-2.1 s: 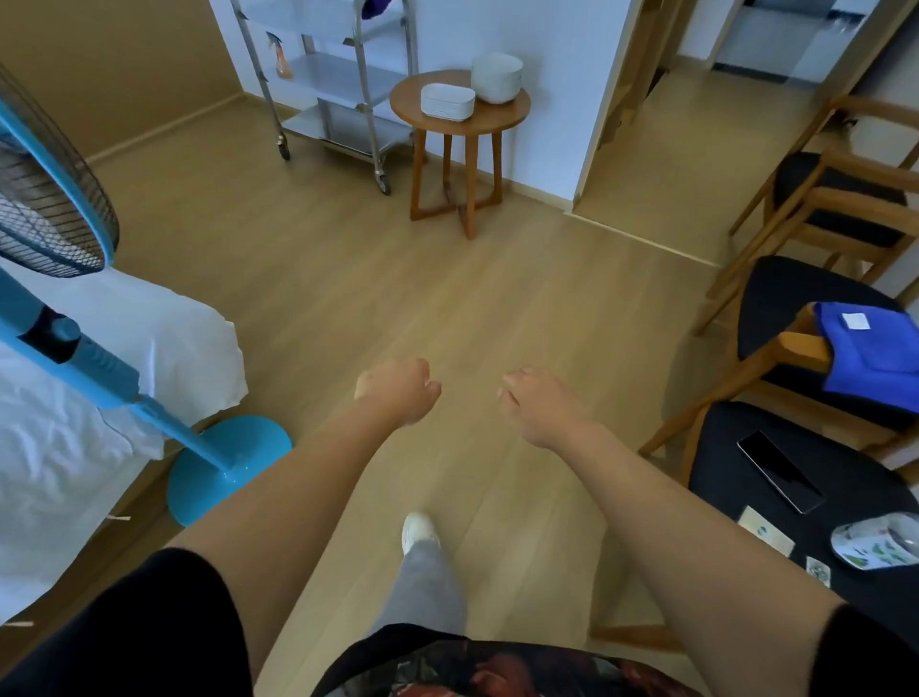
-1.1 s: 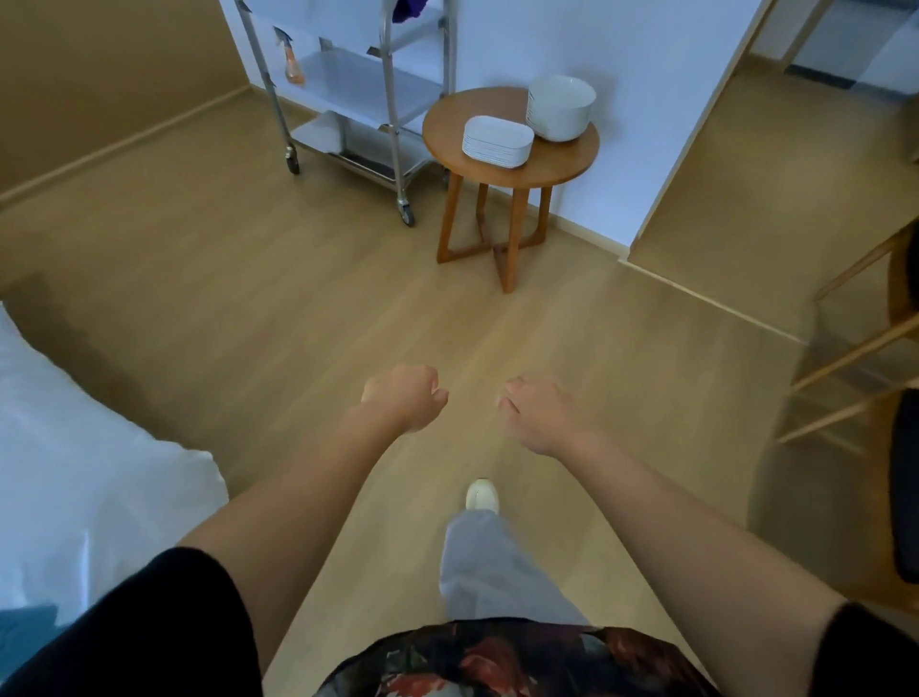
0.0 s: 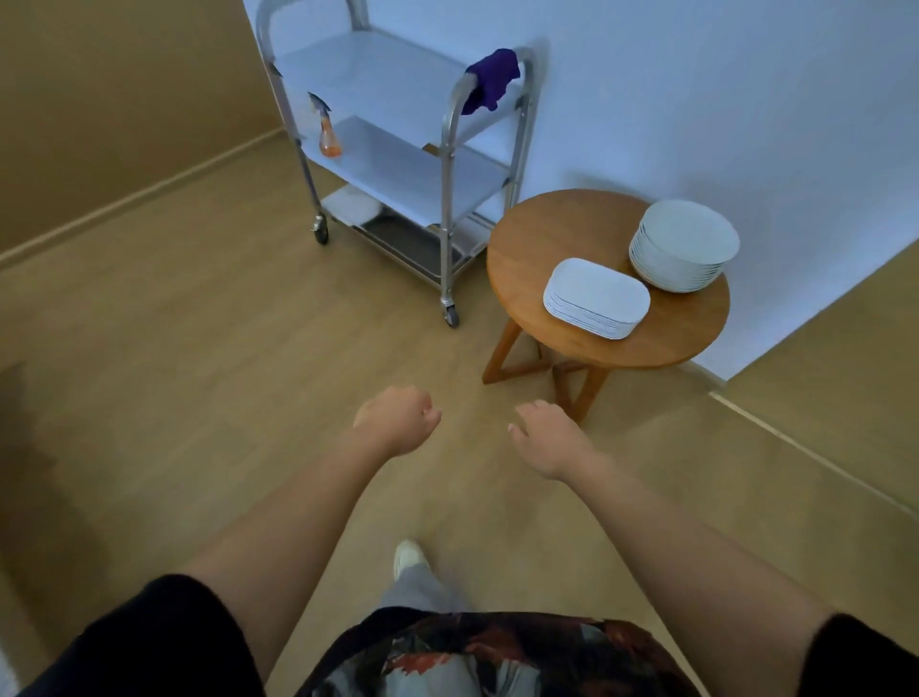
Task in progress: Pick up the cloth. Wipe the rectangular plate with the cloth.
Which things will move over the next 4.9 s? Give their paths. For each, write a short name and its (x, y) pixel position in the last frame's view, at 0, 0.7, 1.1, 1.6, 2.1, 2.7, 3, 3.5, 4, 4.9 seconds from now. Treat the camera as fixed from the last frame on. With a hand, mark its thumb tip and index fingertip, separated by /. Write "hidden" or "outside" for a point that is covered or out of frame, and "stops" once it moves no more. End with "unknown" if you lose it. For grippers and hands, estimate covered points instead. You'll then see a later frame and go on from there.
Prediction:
purple cloth: (491, 78) (491, 78) (491, 78) (491, 78) (491, 81) (509, 90) (512, 126) (571, 213) (597, 246) (645, 288)
left hand: (436, 403)/(425, 410) (403, 219)/(397, 230) (416, 129)/(413, 140) (442, 71)/(443, 73) (466, 75)/(475, 66) (511, 64)/(515, 73) (524, 108)/(528, 108) (571, 194)/(594, 199) (564, 212)/(572, 211) (557, 286)/(544, 292)
right hand: (512, 420)/(521, 415) (461, 238)/(468, 242) (467, 158)/(472, 165) (488, 100)/(501, 100) (484, 90)/(501, 71) (531, 67)/(525, 75) (545, 118)/(546, 119) (588, 206)/(586, 207) (611, 225)/(616, 239) (641, 283)/(657, 281)

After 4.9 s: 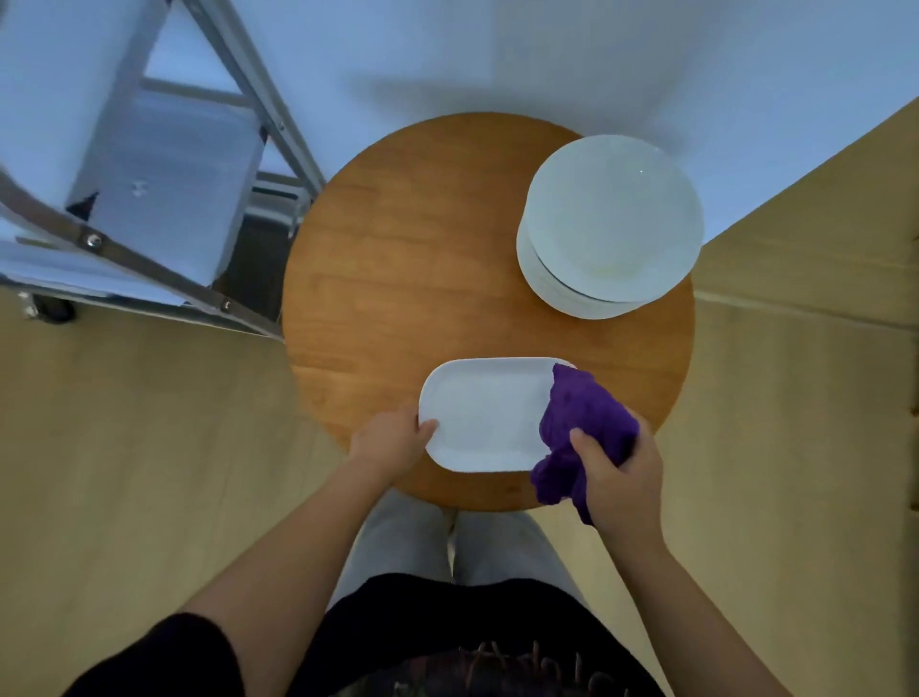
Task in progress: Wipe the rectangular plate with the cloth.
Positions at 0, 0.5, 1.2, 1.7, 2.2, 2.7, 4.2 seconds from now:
purple cloth: (580, 427) (598, 399) (594, 380) (604, 377) (504, 359) (503, 406) (564, 407)
white rectangular plate: (503, 414) (495, 403) (499, 383) (510, 385) (521, 399) (521, 381) (477, 387)
left hand: (430, 415)/(415, 420) (417, 390)/(422, 395) (402, 349)/(446, 354) (442, 328)/(451, 390) (417, 334)/(453, 377) (408, 317)/(455, 345) (410, 290)/(419, 346)
right hand: (571, 431)/(594, 404) (604, 415)/(633, 385) (572, 394)/(594, 374) (529, 370)/(545, 339) (446, 388)/(452, 329) (442, 506)/(420, 412) (502, 386)/(496, 349)

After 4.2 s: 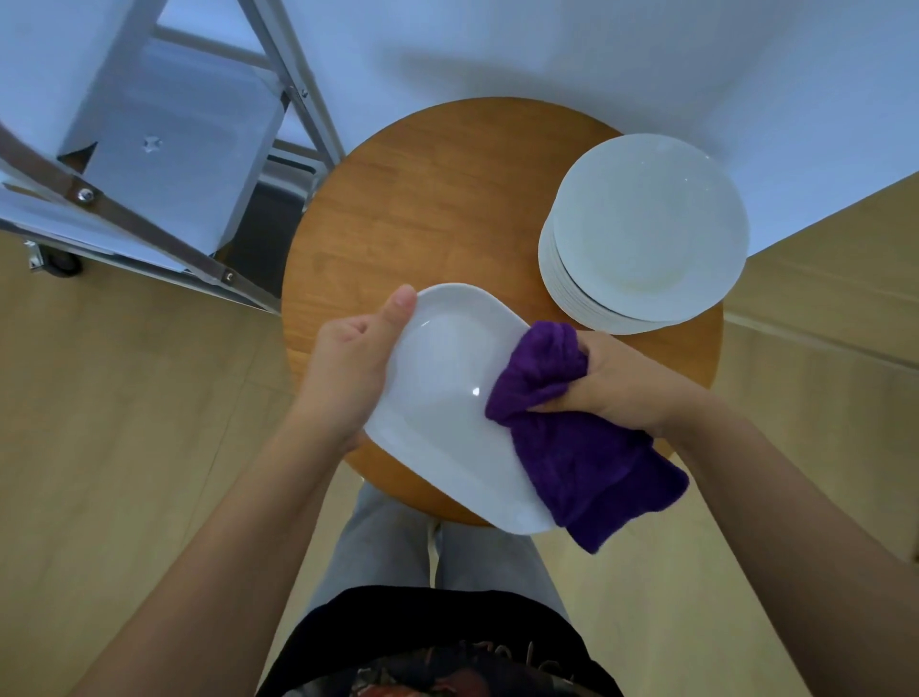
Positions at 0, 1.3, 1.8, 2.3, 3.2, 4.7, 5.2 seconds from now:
purple cloth: (577, 438) (534, 441) (567, 481) (522, 494) (478, 229) (402, 294) (454, 336)
white rectangular plate: (481, 408) (477, 311) (468, 341) (437, 318) (463, 332) (372, 256) (371, 238)
left hand: (418, 288)/(422, 351) (416, 252)/(445, 270) (357, 297)/(432, 279) (403, 272)/(421, 301) (401, 272)/(440, 322) (299, 184)/(337, 249) (397, 248)/(387, 256)
right hand: (509, 406)/(507, 363) (514, 393)/(521, 366) (536, 420)/(521, 411) (514, 436)/(509, 428) (410, 255)/(451, 162) (384, 318)/(414, 261) (483, 291)/(496, 284)

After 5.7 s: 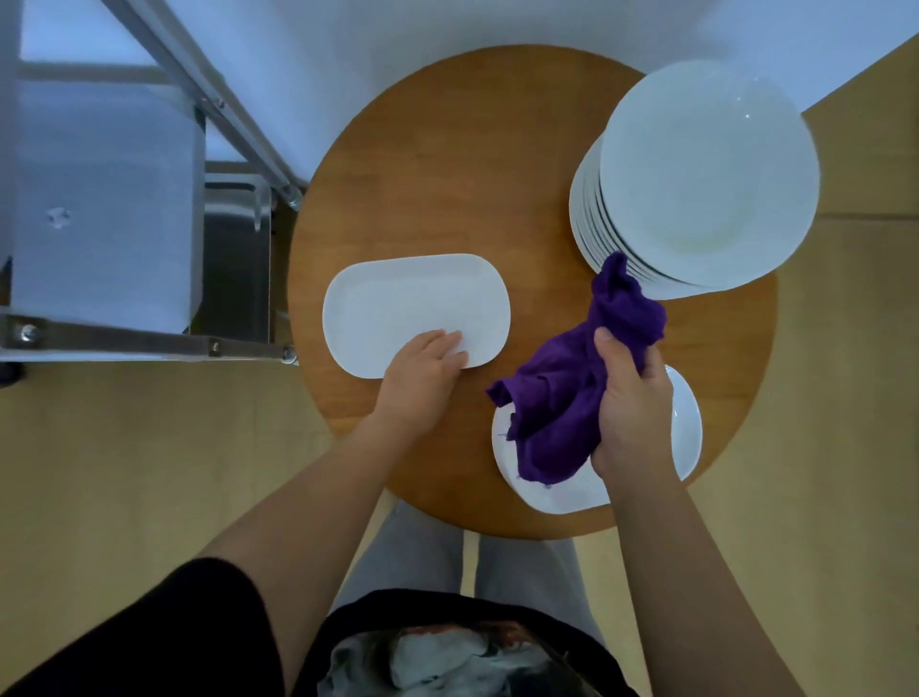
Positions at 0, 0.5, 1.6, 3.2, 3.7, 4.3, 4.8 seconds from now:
purple cloth: (574, 377) (702, 414) (739, 443) (566, 432) (596, 456) (580, 466) (520, 423)
white rectangular plate: (597, 438) (597, 438) (611, 437) (598, 356) (574, 415) (524, 439) (486, 365)
left hand: (455, 361)/(469, 339) (515, 430)/(497, 438) (507, 418)/(502, 424) (480, 387)/(559, 418) (448, 370)/(494, 361) (417, 349)/(447, 363) (462, 365)/(505, 369)
right hand: (598, 326)/(611, 313) (714, 365)/(727, 346) (743, 391)/(757, 385) (525, 455)/(502, 437) (585, 498)/(571, 449) (575, 504)/(546, 473) (516, 444)/(521, 413)

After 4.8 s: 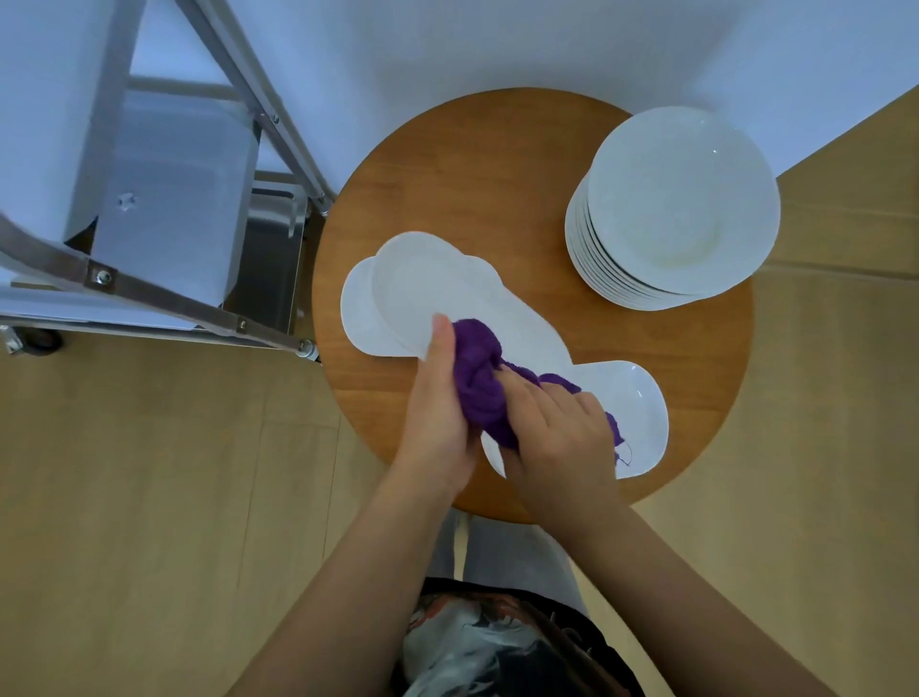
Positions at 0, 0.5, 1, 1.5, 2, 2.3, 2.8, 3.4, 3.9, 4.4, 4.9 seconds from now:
purple cloth: (495, 381) (524, 396) (530, 420) (538, 400) (568, 431) (534, 460) (505, 438) (550, 419) (597, 417) (493, 294) (511, 313)
white rectangular plate: (471, 328) (467, 359) (505, 349) (522, 355) (484, 433) (474, 443) (485, 395) (533, 455) (481, 354) (473, 339) (447, 349)
left hand: (449, 318)/(489, 340) (402, 308)/(434, 312) (420, 333)/(445, 326) (432, 330)/(452, 341) (459, 329)/(464, 359) (525, 321)/(511, 331) (415, 339)/(429, 387) (456, 386)/(462, 331) (420, 328)/(416, 323) (386, 280)/(407, 327) (354, 286)/(391, 312)
right hand: (490, 397)/(498, 373) (538, 411)/(522, 363) (517, 408)/(532, 379) (533, 378)/(556, 358) (551, 418)/(543, 364) (514, 444)/(503, 405) (497, 408)/(518, 376) (534, 406)/(529, 412) (629, 373)/(626, 366) (471, 306)/(492, 277) (512, 361)/(517, 306)

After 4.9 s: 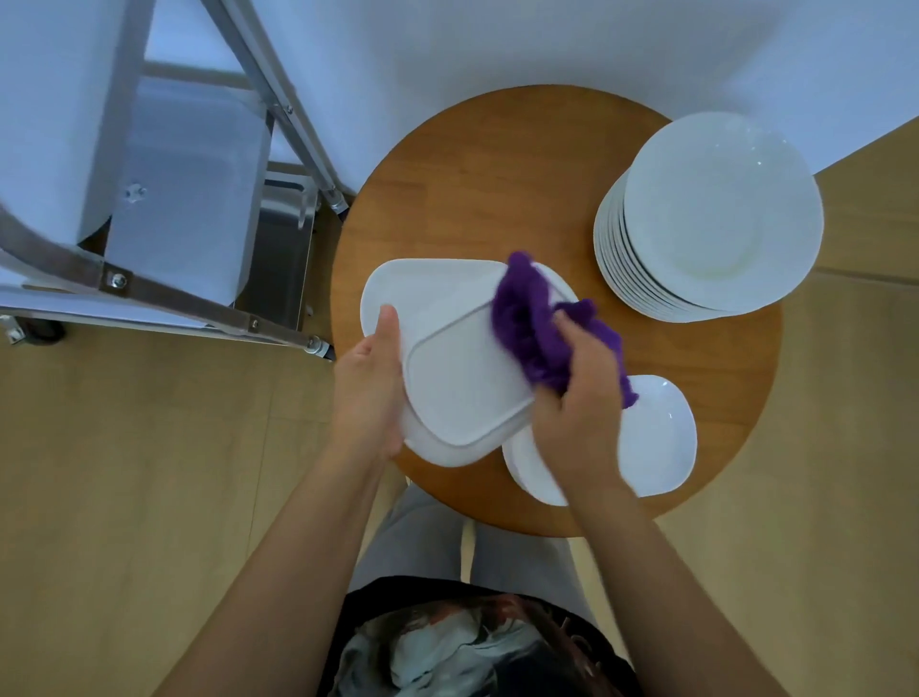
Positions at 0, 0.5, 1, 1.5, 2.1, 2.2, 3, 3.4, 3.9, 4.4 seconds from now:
purple cloth: (546, 328) (596, 309) (585, 310) (582, 324) (762, 403) (778, 414) (743, 442) (723, 412) (627, 430) (649, 440)
white rectangular plate: (481, 366) (447, 304) (459, 298) stops
white rectangular plate: (617, 438) (617, 438) (617, 438) (617, 438) (617, 438) (617, 438) (618, 436) (633, 435) (639, 422) (633, 396)
left hand: (385, 298)/(420, 325) (416, 298)/(413, 298) (392, 370)/(405, 356) (416, 352)/(419, 328) (519, 429)/(500, 439) (516, 428)/(498, 441) (536, 387)/(552, 396) (551, 395)/(573, 399) (515, 378)/(562, 393) (514, 369)/(559, 385)
right hand: (545, 378)/(551, 321) (586, 311)/(604, 289) (579, 312)/(601, 292) (577, 327)/(599, 305) (762, 403)/(773, 367) (781, 412)/(789, 379) (745, 445)/(774, 406) (664, 376)/(695, 345) (555, 422)/(537, 382) (576, 462)/(553, 433)

